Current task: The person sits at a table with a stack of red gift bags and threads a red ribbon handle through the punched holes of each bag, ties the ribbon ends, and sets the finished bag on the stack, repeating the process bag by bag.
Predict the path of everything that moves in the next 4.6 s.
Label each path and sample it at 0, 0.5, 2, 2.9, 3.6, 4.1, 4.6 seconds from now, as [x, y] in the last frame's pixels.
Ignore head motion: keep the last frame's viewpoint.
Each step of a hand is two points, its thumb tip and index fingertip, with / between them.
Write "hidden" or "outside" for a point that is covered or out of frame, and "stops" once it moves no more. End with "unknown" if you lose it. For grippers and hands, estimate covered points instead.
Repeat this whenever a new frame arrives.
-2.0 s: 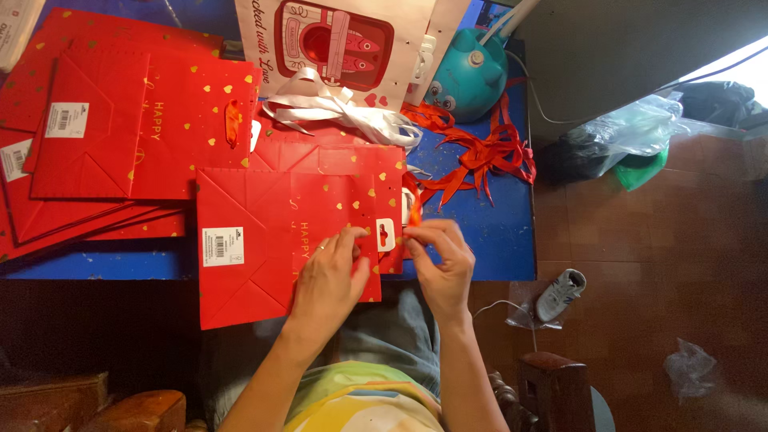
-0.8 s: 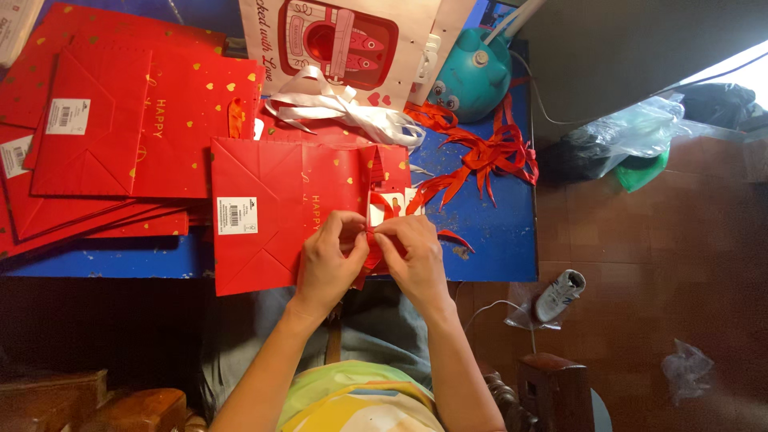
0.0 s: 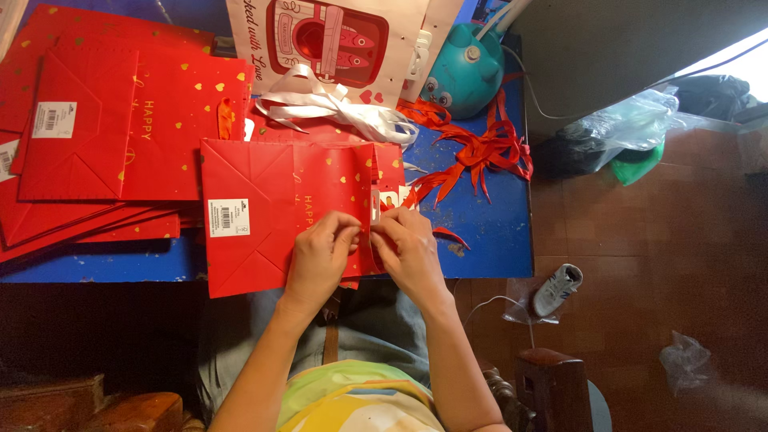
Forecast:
red ribbon handle: [366, 228] [364, 231] [334, 218] [317, 204] [305, 209] [317, 208] [310, 205]
left hand: [353, 227]/[354, 225] [362, 231]/[357, 222] [357, 235]/[359, 220] [340, 209]/[343, 220] [351, 219]/[348, 209] [360, 228]/[359, 226] [349, 215]/[349, 216]

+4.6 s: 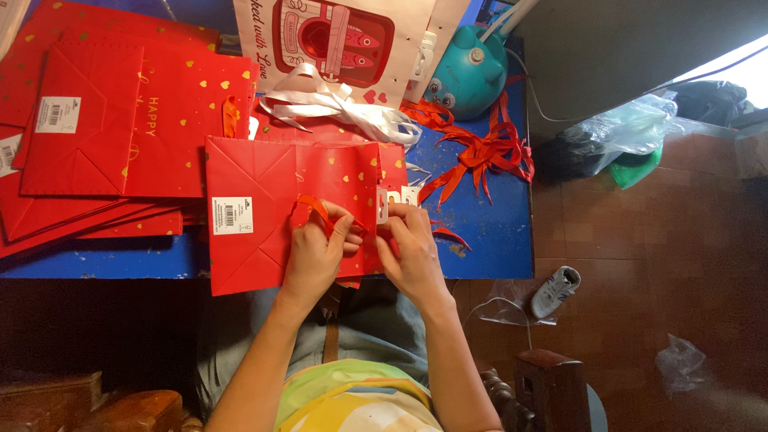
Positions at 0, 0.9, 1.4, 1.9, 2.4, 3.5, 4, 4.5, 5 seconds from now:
red ribbon handle: [312, 205] [316, 264] [300, 214] [296, 212] [317, 262] [314, 313] [315, 311] [319, 314] [324, 300]
left hand: [350, 215]/[351, 216] [356, 217]/[346, 217] [339, 211]/[342, 211] [330, 215]/[334, 205] [248, 289]/[267, 258] [353, 211]/[351, 234] [362, 209]/[351, 233] [369, 211]/[351, 228] [364, 205]/[353, 230]
right hand: [380, 241]/[382, 228] [379, 238]/[381, 227] [380, 239]/[381, 222] [377, 229]/[384, 215] [376, 227]/[381, 206] [394, 263]/[374, 245] [375, 228]/[371, 207] [374, 225]/[372, 220] [368, 225]/[378, 198]

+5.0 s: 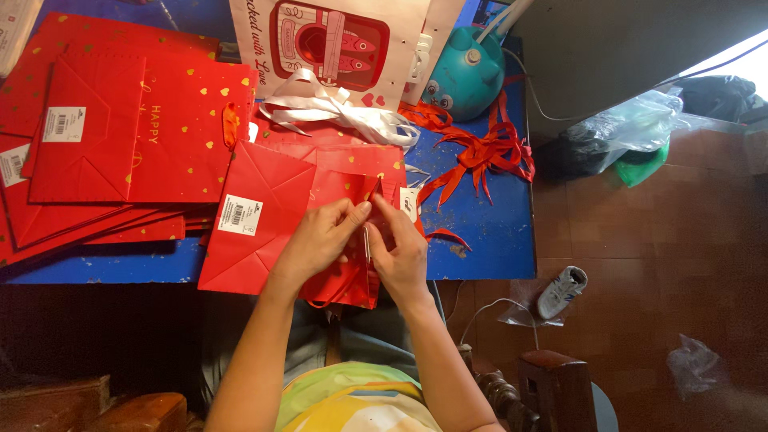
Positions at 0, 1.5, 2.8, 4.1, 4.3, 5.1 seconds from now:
red gift bag with gold hearts: [292, 223] [297, 221] [297, 223] [307, 221] [316, 220] [172, 137]
red ribbon handle: [326, 301] [364, 225] [407, 219] [370, 259] [390, 253] [280, 158]
left hand: [364, 207]/[355, 232] [347, 200]/[352, 231] [374, 252]/[359, 223] [325, 259]/[318, 245] [375, 264]/[373, 247] [352, 278]/[349, 271]
right hand: [369, 226]/[379, 199] [408, 212]/[402, 208] [455, 219]/[458, 217] [408, 258]/[441, 201] [430, 253]/[422, 200] [314, 180]/[328, 129]

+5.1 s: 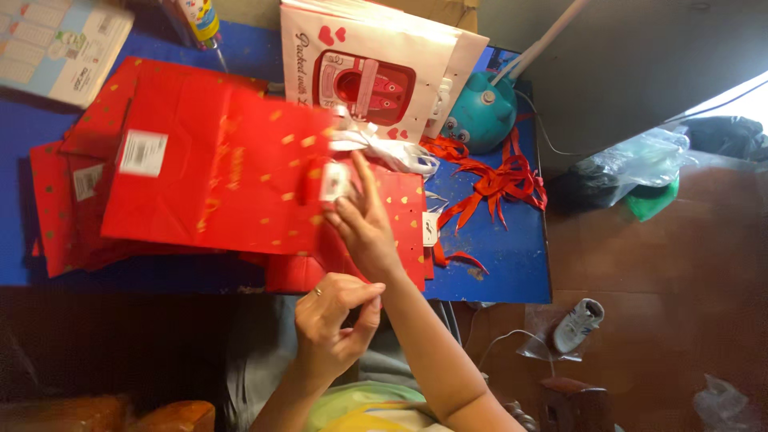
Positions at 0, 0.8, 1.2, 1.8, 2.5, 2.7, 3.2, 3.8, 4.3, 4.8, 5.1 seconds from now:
red gift bag with gold hearts: [218, 162] [203, 182] stops
red ribbon handle: [312, 182] [277, 187] stops
red ribbon handle: [454, 257] [456, 260] [450, 237] [444, 225] [443, 226] [392, 247] [390, 247] [376, 235] [365, 234] [357, 234] [349, 232]
left hand: [376, 295]/[375, 287] [416, 269]/[403, 224] [396, 267]/[392, 234] [391, 267]/[389, 239] [392, 257]/[391, 250] [378, 244]/[377, 242] [392, 251]/[388, 250] [381, 241]/[376, 242] [386, 244]/[382, 243] [378, 241]/[376, 239] [367, 236]/[371, 237]
right hand: [342, 203]/[355, 158] [475, 270]/[479, 266] [458, 264]/[458, 247] [406, 257]/[408, 249] [408, 258]/[409, 251] [407, 260]/[408, 252] [406, 261]/[406, 253] [407, 260]/[407, 254] [407, 261]/[406, 254] [407, 256]/[411, 249] [404, 265]/[406, 255]

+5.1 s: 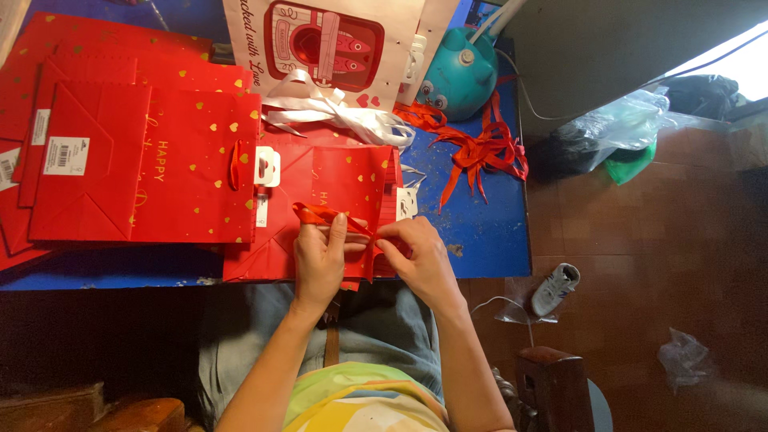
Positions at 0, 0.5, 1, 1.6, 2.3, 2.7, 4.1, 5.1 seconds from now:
red gift bag with gold hearts: [306, 212] [311, 210] [310, 212] [310, 214] [307, 212] [308, 213] [305, 230] [305, 231]
red ribbon handle: [317, 214] [310, 213] [324, 189] [316, 207] [369, 244] [324, 258] [363, 247] [367, 247]
left hand: [341, 214]/[347, 215] [330, 213]/[344, 212] [348, 225]/[299, 188] [378, 235]/[365, 234] [352, 246]/[352, 229] [295, 278]/[304, 242] [368, 216]/[363, 228] [371, 222]/[370, 239]
right hand: [382, 243]/[384, 233] [408, 226]/[411, 218] [404, 227]/[403, 223] [387, 239]/[393, 235] [387, 241]/[393, 235] [387, 240]/[394, 237] [385, 247]/[382, 229] [401, 215]/[399, 212]

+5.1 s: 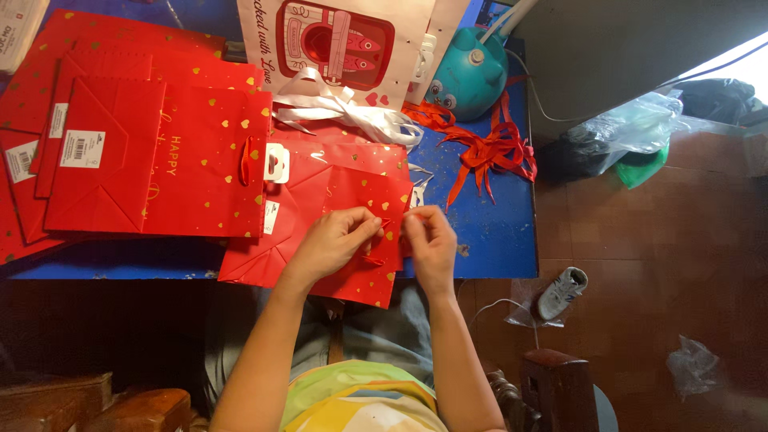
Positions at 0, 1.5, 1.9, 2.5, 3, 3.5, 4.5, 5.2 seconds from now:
red ribbon handle: [373, 246] [368, 233] [360, 227] [375, 245] [375, 233] [384, 249] [371, 212] [394, 222]
left hand: [377, 221]/[377, 238] [335, 203]/[356, 214] [366, 211]/[351, 183] [378, 222]/[373, 197] [386, 220]/[371, 197] [387, 223]/[374, 225] [385, 223]/[370, 231] [388, 229]/[373, 242]
right hand: [408, 215]/[406, 212] [409, 217]/[407, 210] [392, 230]/[392, 220] [395, 228]/[396, 214] [387, 228]/[390, 221] [393, 225]/[393, 220] [386, 230]/[385, 217] [434, 234]/[409, 210]

